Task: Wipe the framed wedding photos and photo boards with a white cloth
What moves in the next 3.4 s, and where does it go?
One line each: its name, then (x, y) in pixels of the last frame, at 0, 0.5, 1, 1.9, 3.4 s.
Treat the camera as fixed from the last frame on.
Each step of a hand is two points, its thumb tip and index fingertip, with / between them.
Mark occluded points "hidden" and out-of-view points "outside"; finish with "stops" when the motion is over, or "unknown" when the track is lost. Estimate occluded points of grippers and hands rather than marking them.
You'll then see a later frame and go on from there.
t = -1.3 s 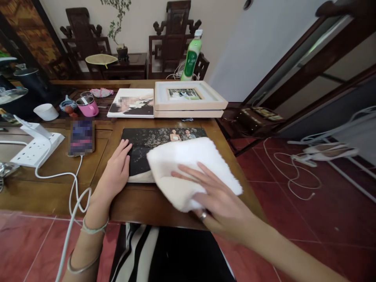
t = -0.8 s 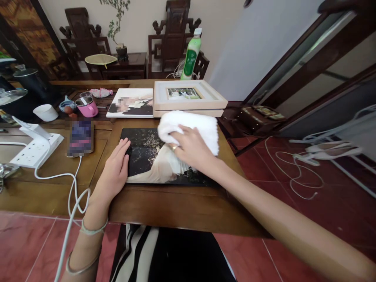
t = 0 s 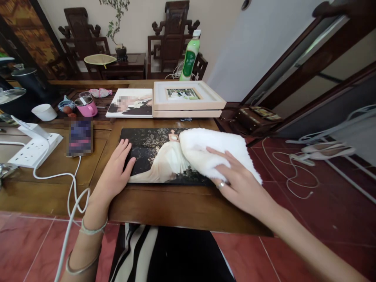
white fluffy cloth: (219, 154) (209, 135) (227, 166) (227, 165) (196, 147)
left hand: (135, 159)/(134, 143) (135, 158)/(134, 144) (135, 159)/(134, 144) (135, 158)/(135, 144) (126, 151)/(121, 139)
right hand: (214, 176)/(208, 179) (200, 153)/(193, 150) (226, 194)/(226, 202) (226, 193)/(229, 201) (184, 164)/(174, 161)

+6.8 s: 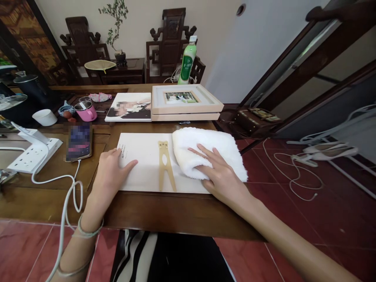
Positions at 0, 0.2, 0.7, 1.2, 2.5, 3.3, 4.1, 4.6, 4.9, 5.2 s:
white fluffy cloth: (209, 153) (209, 153) (194, 134) (191, 137) (192, 131) (204, 159) (212, 178) (197, 137) (200, 140) (210, 174)
left hand: (134, 160)/(124, 154) (137, 161)/(133, 148) (139, 162)/(137, 147) stops
right hand: (210, 174)/(191, 172) (210, 174)/(191, 172) (193, 152)/(175, 147) (203, 155)/(183, 150) (190, 149)/(175, 144) (210, 184)/(196, 186) (217, 206)/(210, 218) (196, 154)/(184, 151) (197, 159)/(183, 155) (218, 203)/(203, 209)

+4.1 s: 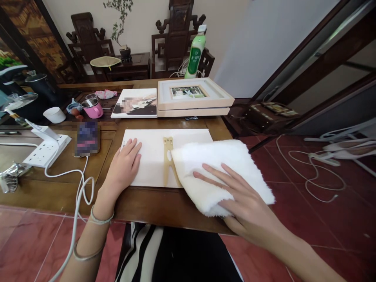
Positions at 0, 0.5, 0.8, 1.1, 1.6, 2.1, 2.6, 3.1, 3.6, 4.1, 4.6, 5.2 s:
white fluffy cloth: (220, 174) (205, 132) (207, 135) (218, 169) (206, 139) (211, 155) (211, 154) (212, 153) (210, 152) (215, 155) (215, 158) (210, 148)
right hand: (225, 202)/(218, 214) (203, 150)/(191, 146) (204, 155)/(190, 151) (226, 199)/(210, 205) (206, 160)/(189, 156) (213, 179)/(195, 178) (215, 177)/(198, 178) (216, 177)/(198, 177) (213, 175)/(198, 176) (219, 179)/(202, 180) (228, 181)/(204, 184) (215, 172)/(191, 169)

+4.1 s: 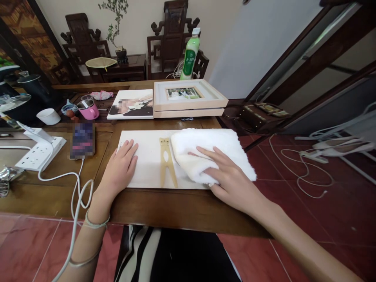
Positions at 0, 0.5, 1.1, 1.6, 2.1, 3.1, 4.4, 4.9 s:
white fluffy cloth: (211, 155) (211, 158) (207, 148) (213, 160) (201, 134) (184, 140) (181, 185) (169, 138)
right hand: (216, 180)/(199, 180) (224, 182)/(201, 184) (211, 172)/(188, 170) (225, 187)/(203, 190) (206, 152)/(186, 148) (182, 159)/(160, 153) (176, 214)/(160, 215) (168, 157)/(147, 153)

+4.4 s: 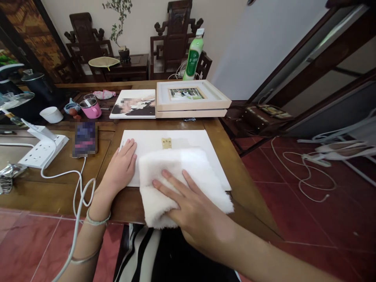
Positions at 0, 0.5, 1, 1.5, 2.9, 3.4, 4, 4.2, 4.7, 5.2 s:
white fluffy cloth: (182, 185) (171, 138) (175, 170) (165, 146) (176, 142) (154, 131) (219, 160) (227, 185) (201, 135) (226, 192)
right hand: (177, 213)/(161, 214) (169, 157)/(149, 152) (175, 196)/(154, 194) (155, 165)/(144, 163) (177, 161)/(155, 155) (145, 143)/(131, 144) (224, 186)/(200, 183) (236, 214)/(216, 221) (201, 154)/(181, 147) (234, 223)/(217, 233)

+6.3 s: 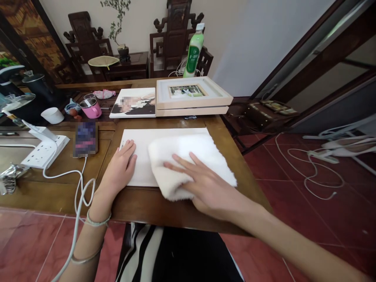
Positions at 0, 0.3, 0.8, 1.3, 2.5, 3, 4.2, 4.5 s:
white fluffy cloth: (190, 164) (181, 132) (187, 175) (175, 138) (169, 137) (176, 191) (167, 173) (164, 137)
left hand: (135, 156)/(138, 145) (135, 156)/(139, 145) (134, 156)/(137, 145) (135, 156)/(137, 145) (135, 156)/(138, 145) (134, 156)/(139, 145) (127, 147)/(132, 139) (136, 156)/(137, 143)
right hand: (197, 190)/(173, 192) (181, 149)/(159, 144) (185, 203)/(167, 205) (174, 157)/(151, 150) (165, 154)/(146, 148) (164, 220)/(153, 219) (183, 199)/(153, 197) (165, 154)/(142, 148)

